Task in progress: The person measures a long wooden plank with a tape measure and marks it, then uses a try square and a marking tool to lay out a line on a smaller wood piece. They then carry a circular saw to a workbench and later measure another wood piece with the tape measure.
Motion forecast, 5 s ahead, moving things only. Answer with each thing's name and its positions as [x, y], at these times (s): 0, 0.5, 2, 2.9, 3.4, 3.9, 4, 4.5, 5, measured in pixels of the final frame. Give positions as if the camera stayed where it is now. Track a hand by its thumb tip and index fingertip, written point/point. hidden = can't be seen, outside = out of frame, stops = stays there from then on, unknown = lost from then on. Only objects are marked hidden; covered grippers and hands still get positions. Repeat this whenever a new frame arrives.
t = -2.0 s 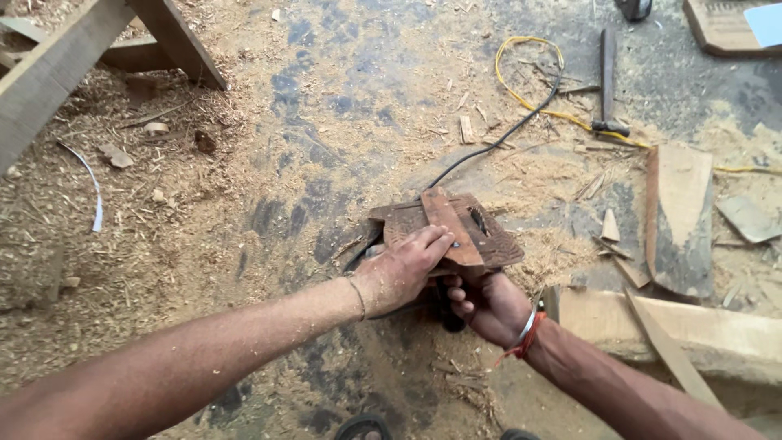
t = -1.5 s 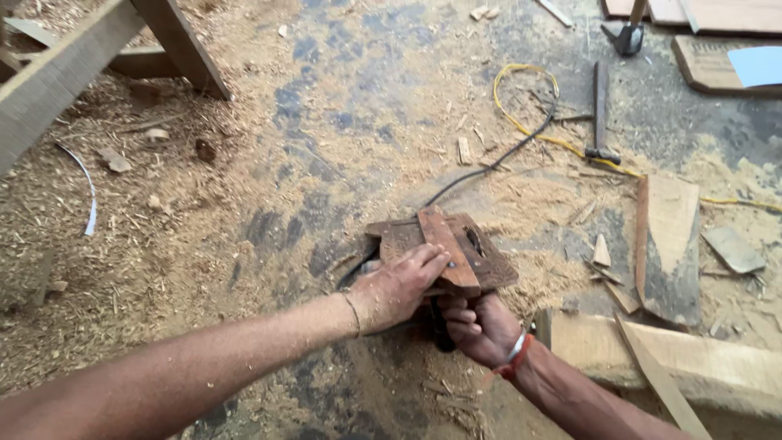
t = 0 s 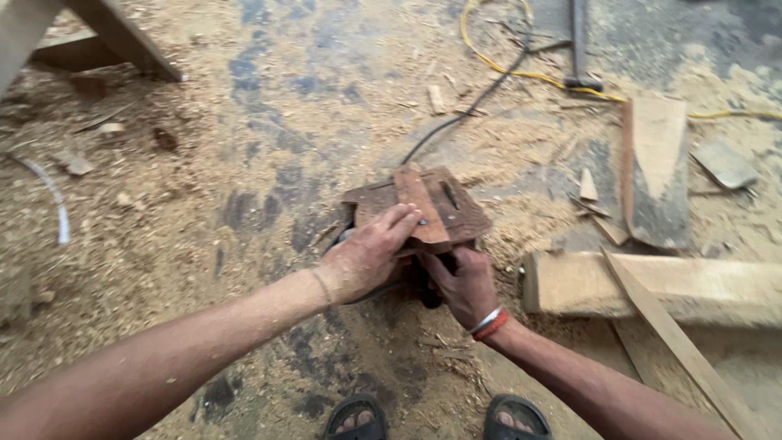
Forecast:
circular saw with wooden guide plate: [415, 222] [419, 223] hidden hidden [404, 223] [417, 229] [419, 223] [430, 238] hidden
left hand: [391, 253]/[417, 214] [406, 254]/[422, 210] [348, 153]/[367, 111] outside [363, 289]/[351, 228] [378, 270]/[382, 230] [377, 257]/[378, 222] [446, 336]/[401, 255] unknown

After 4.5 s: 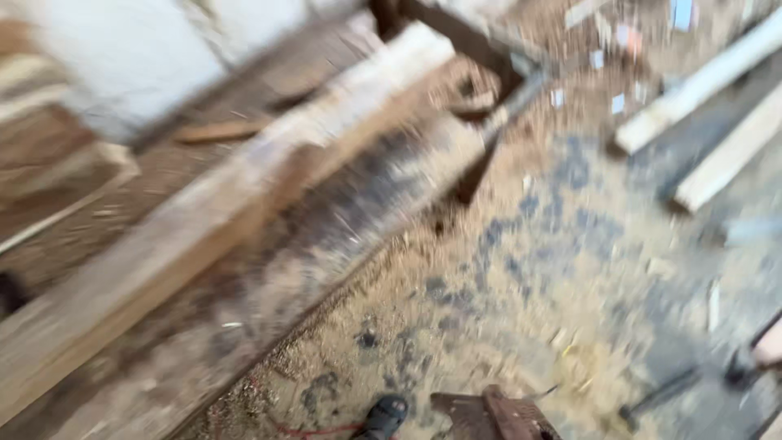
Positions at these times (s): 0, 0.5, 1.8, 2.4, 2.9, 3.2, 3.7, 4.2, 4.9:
circular saw with wooden guide plate: [495, 419] [440, 255] [233, 158] [373, 139] [330, 273] [257, 303] [232, 319] [278, 310] [314, 255]
left hand: outside/[486, 418] [364, 377]/[360, 335] [188, 265]/[140, 259] [225, 257]/[173, 238] [212, 350]/[213, 351] [220, 386]/[222, 387] [210, 377]/[207, 393] [227, 358]/[219, 382] [243, 282]/[239, 282]
right hand: [491, 374]/[500, 365] [483, 304]/[486, 287] [270, 168]/[279, 179] [420, 146]/[414, 140] [383, 254]/[380, 245] [313, 271]/[307, 266] [284, 291]/[289, 283] [324, 288]/[316, 271] [391, 241]/[366, 231]

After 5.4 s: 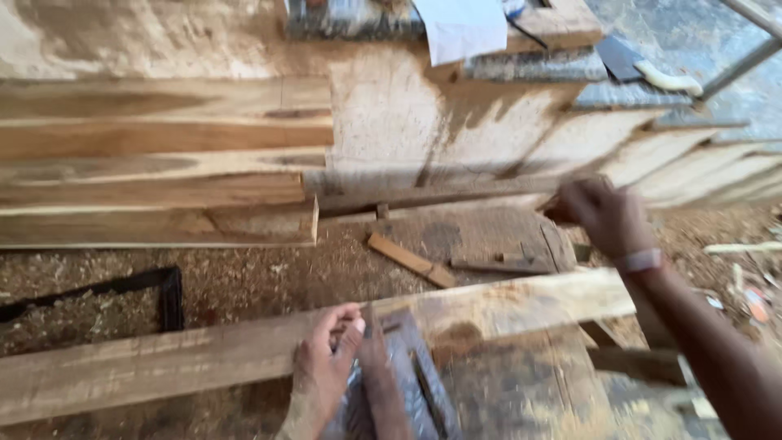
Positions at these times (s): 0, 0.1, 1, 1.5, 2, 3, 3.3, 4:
circular saw with wooden guide plate: [385, 385] [382, 369] [345, 354] [386, 423] stops
blue tape measure: [514, 6] [514, 6] outside [460, 246] outside [348, 406] [334, 391] [338, 395]
left hand: [356, 327]/[351, 312] [364, 323]/[357, 306] [332, 364]/[320, 353] [404, 330]/[382, 290] outside/[378, 408] [372, 399]/[369, 378] [347, 380]/[345, 376] [352, 383]/[345, 380]
right hand: [574, 199]/[568, 208] [566, 110]/[562, 123] outside [483, 223]/[456, 213] [405, 433]/[386, 421] [488, 314]/[480, 316] [494, 308]/[491, 305] [457, 337]/[450, 345]

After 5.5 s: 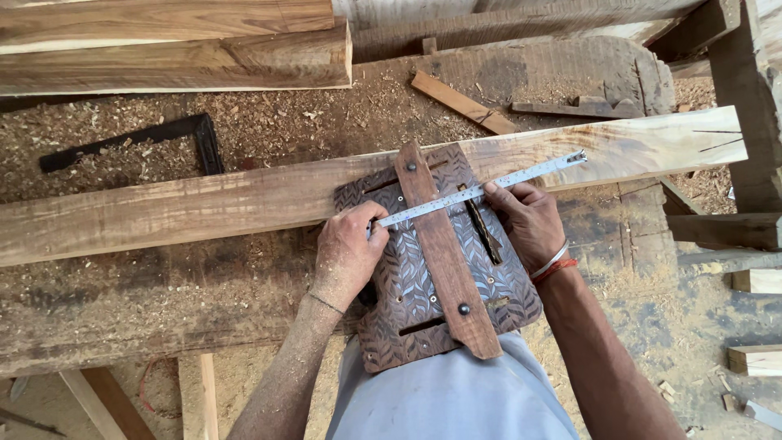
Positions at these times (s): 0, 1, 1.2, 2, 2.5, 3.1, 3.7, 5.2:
blue tape measure: [371, 229] [377, 227] [375, 227] [383, 221] [389, 233] stops
left hand: [380, 223]/[381, 219] [389, 221]/[388, 214] [388, 221]/[387, 215] [394, 215]/[392, 209] [401, 217]/[401, 210] stops
right hand: [491, 187]/[488, 198] [515, 167]/[506, 165] [503, 174]/[497, 173] [501, 179]/[496, 182] [496, 182]/[491, 183] [496, 184]/[491, 185] [496, 185]/[492, 186] [504, 272]/[516, 313]

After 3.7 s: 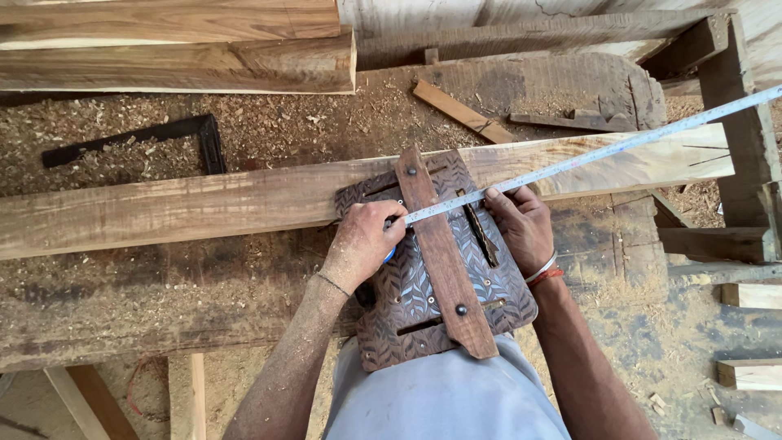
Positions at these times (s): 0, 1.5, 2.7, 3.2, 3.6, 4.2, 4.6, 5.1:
right hand: [494, 193]/[490, 193] [501, 277]/[512, 318] [504, 193]/[495, 203] stops

